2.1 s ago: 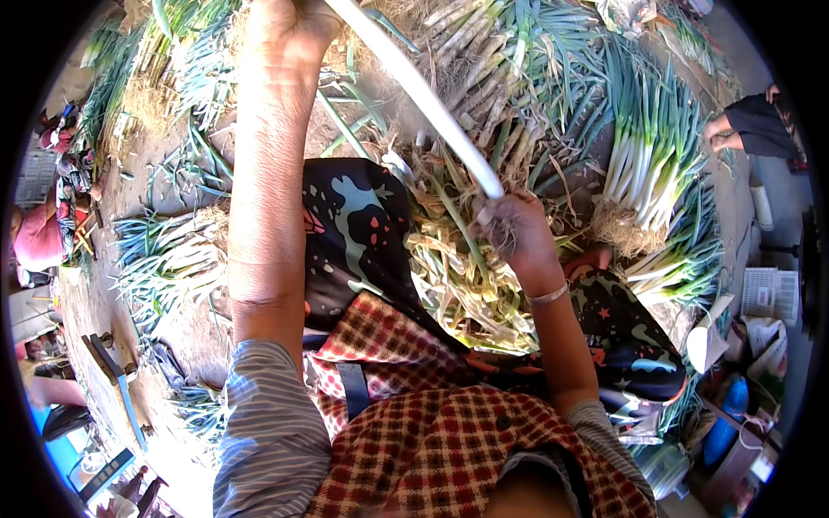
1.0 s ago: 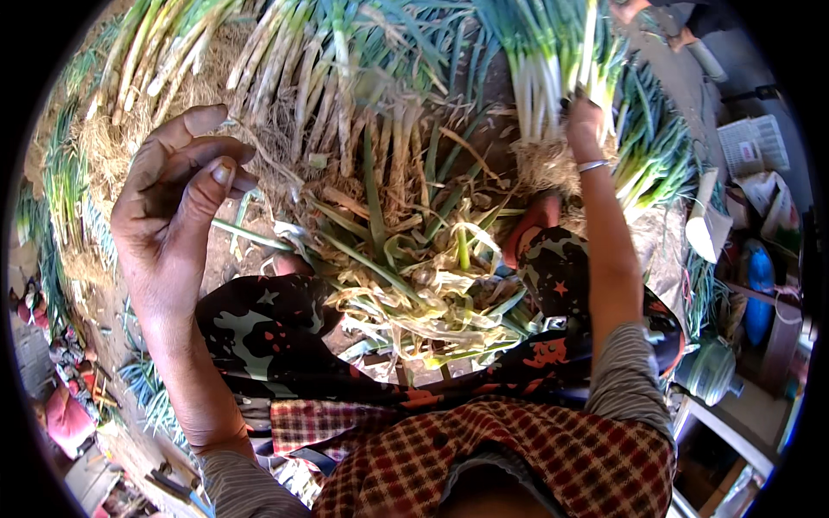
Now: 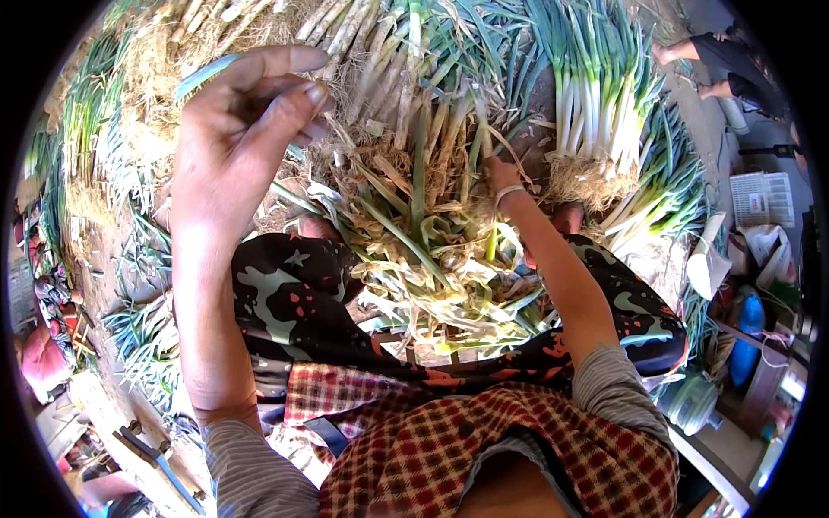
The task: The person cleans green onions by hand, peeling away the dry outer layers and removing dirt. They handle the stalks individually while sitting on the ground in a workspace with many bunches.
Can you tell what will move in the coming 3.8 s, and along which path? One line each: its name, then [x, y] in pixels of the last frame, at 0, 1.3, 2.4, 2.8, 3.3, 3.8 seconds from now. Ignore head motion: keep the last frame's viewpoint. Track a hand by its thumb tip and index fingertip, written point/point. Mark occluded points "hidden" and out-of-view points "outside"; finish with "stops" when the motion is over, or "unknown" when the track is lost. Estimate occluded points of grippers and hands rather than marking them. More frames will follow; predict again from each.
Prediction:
green onion with slender stalk: [483, 123] [308, 149] [311, 178] [303, 173] [261, 150] [205, 186]
left hand: [315, 91]/[320, 59] [222, 36]/[236, 20] [175, 39]/[195, 37] [206, 37]/[228, 27] [144, 53]/[162, 41] [76, 103]/[110, 90]
right hand: [483, 158]/[486, 170] [404, 212]/[412, 211] [328, 165]/[316, 156] [269, 146]/[281, 114] [337, 206]/[331, 175] [271, 195]/[262, 185]

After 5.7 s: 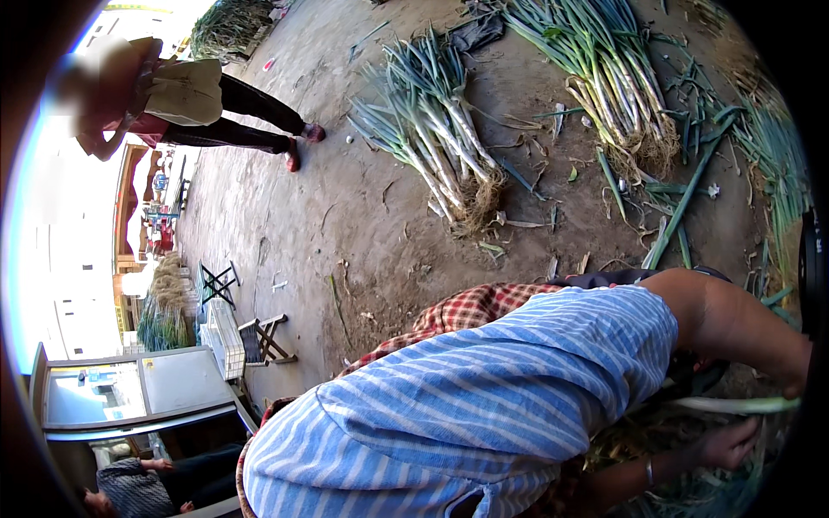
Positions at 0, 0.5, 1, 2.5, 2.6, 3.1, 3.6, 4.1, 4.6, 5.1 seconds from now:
green onion with slender stalk: hidden hidden hidden [758, 323] [739, 295] [758, 360] [751, 302] [754, 379] [747, 398] [740, 403]
right hand: [752, 423]/[758, 421] [746, 377]/[757, 378] [729, 345]/[735, 341] [655, 464]/[647, 458] [663, 441]/[663, 435] [733, 411]/[725, 380] [618, 459]/[626, 456] [687, 437]/[693, 433] [680, 439]/[679, 428] [659, 482]/[670, 485]

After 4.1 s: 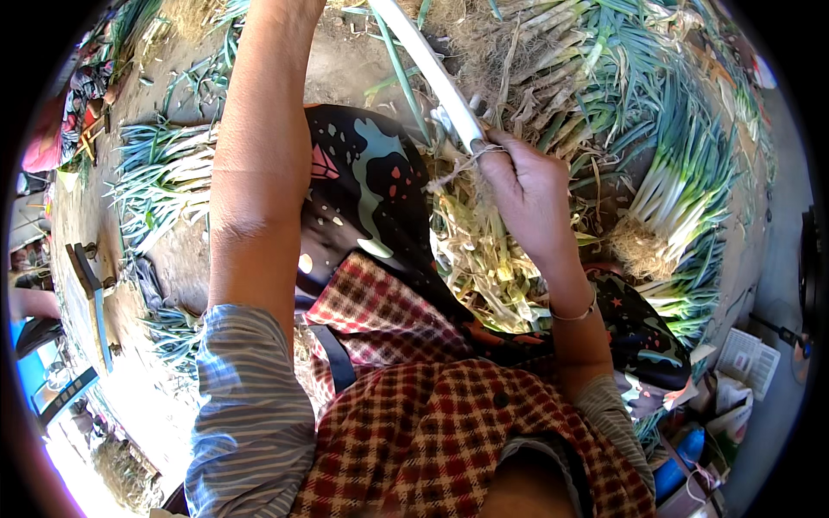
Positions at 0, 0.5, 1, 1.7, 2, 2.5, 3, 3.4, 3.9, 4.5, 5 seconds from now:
green onion with slender stalk: [417, 49] [439, 58] [454, 64] [494, 8] [562, 12] [702, 208] hidden hidden hidden hidden hidden
green onion with thick stalk: hidden hidden hidden hidden hidden hidden [667, 150] [664, 152] [774, 222] [615, 44] [645, 52]
right hand: [489, 157]/[489, 143] [503, 158]/[491, 159] [572, 169]/[583, 147] [510, 187]/[507, 177] [561, 179]/[560, 178] [675, 225]/[671, 232] [591, 174]/[591, 182] [568, 179]/[570, 198] [595, 156]/[577, 153] [491, 147]/[491, 142] [552, 164]/[527, 167]

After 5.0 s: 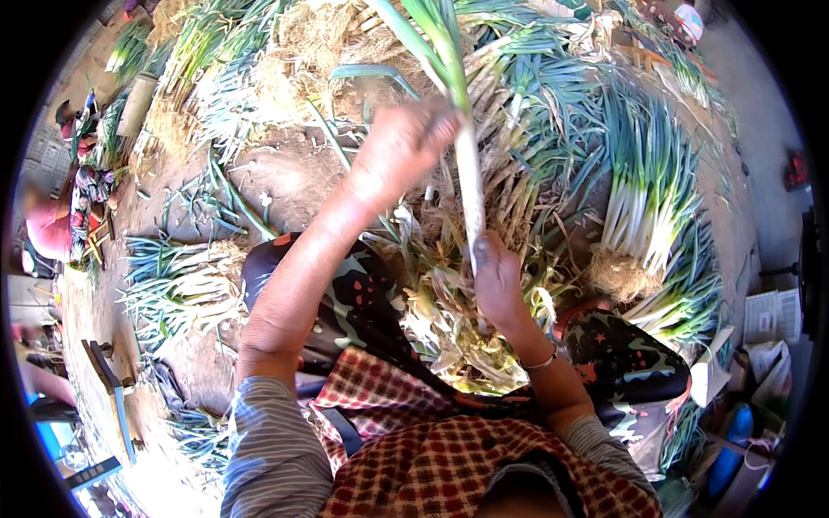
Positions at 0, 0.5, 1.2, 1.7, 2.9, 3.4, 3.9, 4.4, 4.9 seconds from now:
green onion with thick stalk: [466, 149] [487, 162] [499, 166] [393, 174] [375, 179] [380, 200] [384, 208] [385, 189] [393, 162]
left hand: [466, 128]/[460, 133] [490, 233]/[481, 223] [497, 343]/[468, 335] [385, 70]/[393, 69] [259, 30]/[308, 49] [273, 46]/[334, 54] [285, 35]/[343, 64] [259, 29]/[294, 49] [321, 35]/[336, 55]
right hand: [482, 239]/[467, 246] [503, 266]/[474, 289] [511, 252]/[498, 257] [438, 277]/[450, 270] [445, 253]/[447, 237] [409, 240]/[403, 229] [406, 265]/[402, 284] [456, 264]/[435, 262] [480, 262]/[465, 267]

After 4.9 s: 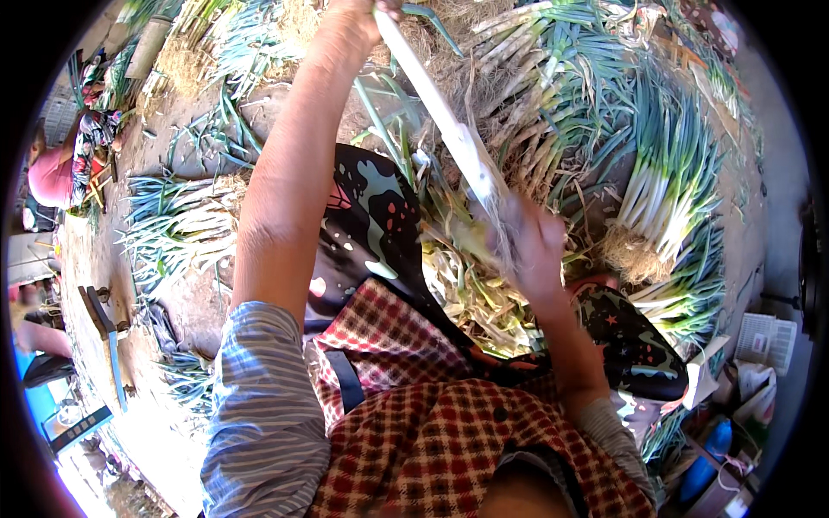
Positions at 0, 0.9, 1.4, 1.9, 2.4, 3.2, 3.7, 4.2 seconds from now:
green onion with thick stalk: [425, 88] [477, 62] [499, 74] [468, 73] [478, 78] [737, 222] [666, 307] hidden
left hand: outside outside/[483, 4] outside outside outside [604, 225]/[621, 198] [597, 211]/[601, 194] [593, 112]/[594, 102]
right hand: [506, 207]/[488, 212] [494, 212]/[492, 210] [524, 236]/[507, 275] [516, 235]/[502, 240] [527, 232]/[502, 249] [710, 241]/[692, 239] [624, 300]/[630, 305] [626, 256]/[626, 258]

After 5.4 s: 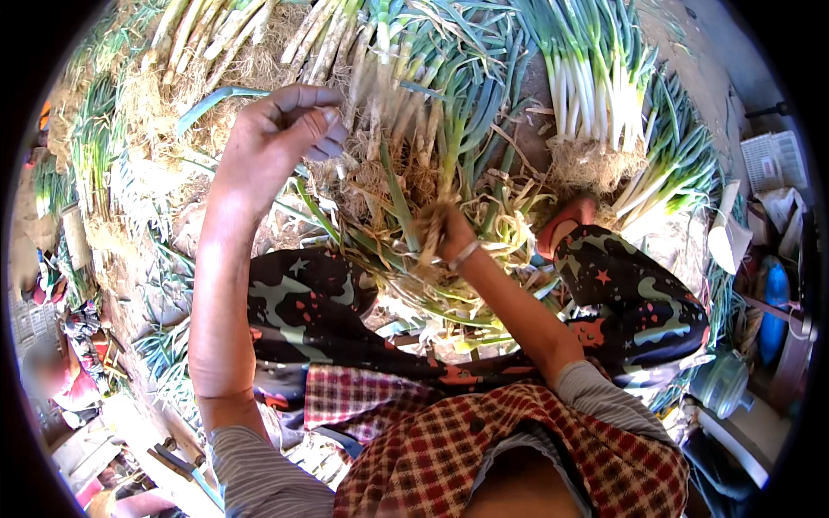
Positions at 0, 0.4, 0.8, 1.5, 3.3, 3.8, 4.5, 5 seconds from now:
green onion with short leaves: [449, 162] [437, 131] [388, 137] [390, 152] [272, 143] [305, 120] [620, 73] hidden
left hand: [329, 114]/[335, 104] [334, 77]/[341, 84] [363, 116]/[355, 96] [463, 333]/[458, 320] [154, 68]/[184, 57] [244, 75]/[248, 59] [386, 130]/[391, 95] [394, 134]/[399, 108]
right hand: [436, 205]/[430, 212] [425, 228]/[419, 228] [429, 250]/[413, 252] [448, 224]/[429, 244] [499, 365]/[512, 359] [410, 220]/[419, 208] [607, 104]/[612, 117] [563, 119]/[569, 117]

